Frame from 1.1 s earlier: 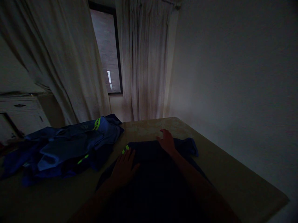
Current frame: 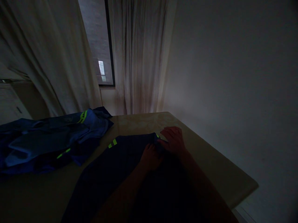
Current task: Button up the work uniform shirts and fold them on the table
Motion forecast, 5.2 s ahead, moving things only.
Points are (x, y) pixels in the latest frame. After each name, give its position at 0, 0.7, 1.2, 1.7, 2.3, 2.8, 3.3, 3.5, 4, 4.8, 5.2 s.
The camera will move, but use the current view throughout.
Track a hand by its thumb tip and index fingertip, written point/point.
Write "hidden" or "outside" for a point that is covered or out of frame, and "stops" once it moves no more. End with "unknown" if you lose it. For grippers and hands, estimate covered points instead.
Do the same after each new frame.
dark navy work shirt: (137, 177) (133, 177) (133, 175) (134, 173) (118, 172) (111, 178) (95, 193) (106, 169) (116, 170) (159, 143) (168, 130)
left hand: (163, 156)/(162, 147) (155, 145)/(153, 140) (155, 149)/(151, 141) (114, 146)/(114, 147) (102, 150)/(103, 139) unknown
right hand: (159, 139)/(160, 134) (160, 145)/(158, 141) (157, 146)/(157, 139) (158, 142)/(159, 141) (147, 132)/(146, 128) unknown

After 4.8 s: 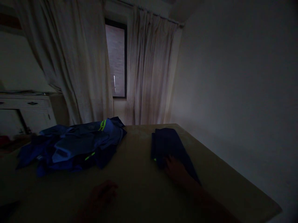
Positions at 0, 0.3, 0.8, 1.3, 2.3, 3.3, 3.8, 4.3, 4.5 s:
dark navy work shirt: (172, 152) (179, 141) stops
gray-blue work shirt with neon stripe: (81, 139) (81, 139) (83, 137) (143, 176) (132, 187) (138, 183) (135, 168) (132, 174) (130, 176)
left hand: (115, 185)/(118, 187) (111, 179)/(115, 176) (82, 137)/(83, 138) outside/(142, 204) (114, 185)/(116, 169) (105, 179)/(108, 171) (109, 130)/(112, 124) (110, 181)/(108, 169) (104, 182)/(105, 175)
right hand: (166, 166)/(163, 157) (180, 155)/(179, 148) (179, 156)/(177, 148) (164, 159)/(162, 153) (142, 169)/(135, 161) unknown

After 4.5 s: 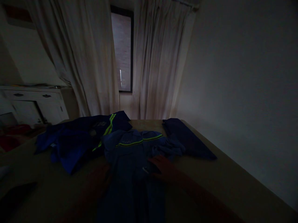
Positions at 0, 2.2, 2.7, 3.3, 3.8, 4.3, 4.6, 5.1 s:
gray-blue work shirt with neon stripe: (134, 168) (146, 176) (144, 170) (136, 169) (140, 164) (139, 162) (140, 164) (141, 166)
left hand: (110, 172)/(111, 166) (125, 178)/(130, 168) (114, 137)/(111, 136) (99, 133)/(96, 135) (122, 130)/(124, 127) (138, 151)/(140, 147) (141, 148)/(142, 148) (142, 146)/(143, 146)
right hand: (150, 176)/(148, 161) outside/(166, 218) (163, 158)/(156, 151) (174, 140)/(173, 139) (180, 129)/(180, 128) (145, 153)/(144, 151) (143, 152)/(142, 153) (144, 149)/(144, 152)

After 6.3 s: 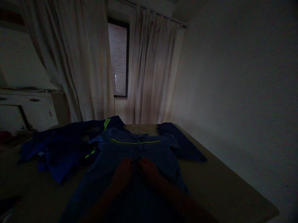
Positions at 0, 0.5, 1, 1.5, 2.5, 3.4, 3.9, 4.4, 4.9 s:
left hand: (131, 164)/(133, 163) (134, 163)/(134, 160) (137, 161)/(135, 158) (137, 162)/(136, 159) (138, 162)/(135, 158) (137, 163)/(138, 162) (138, 164)/(138, 163) (137, 169)/(134, 178) (137, 172)/(134, 180)
right hand: (137, 168)/(137, 167) (137, 166)/(137, 167) (139, 166)/(137, 167) (139, 164)/(139, 165) (138, 165)/(139, 168) (138, 166)/(139, 167) (139, 168)/(140, 167) (138, 202)/(135, 197) (139, 193)/(136, 191)

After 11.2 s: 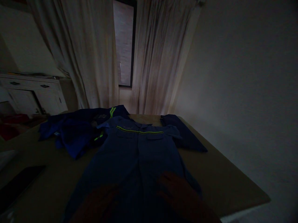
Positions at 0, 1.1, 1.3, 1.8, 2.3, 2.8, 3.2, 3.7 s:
gray-blue work shirt with neon stripe: (138, 162) (140, 157) stops
left hand: (110, 202)/(119, 190) (142, 167)/(142, 166) (144, 168)/(142, 166) (143, 169)/(143, 170) (141, 168)/(143, 171) stops
right hand: (161, 193)/(157, 183) (148, 160)/(145, 159) (147, 168)/(145, 160) (146, 163)/(145, 160) (147, 168)/(143, 163) stops

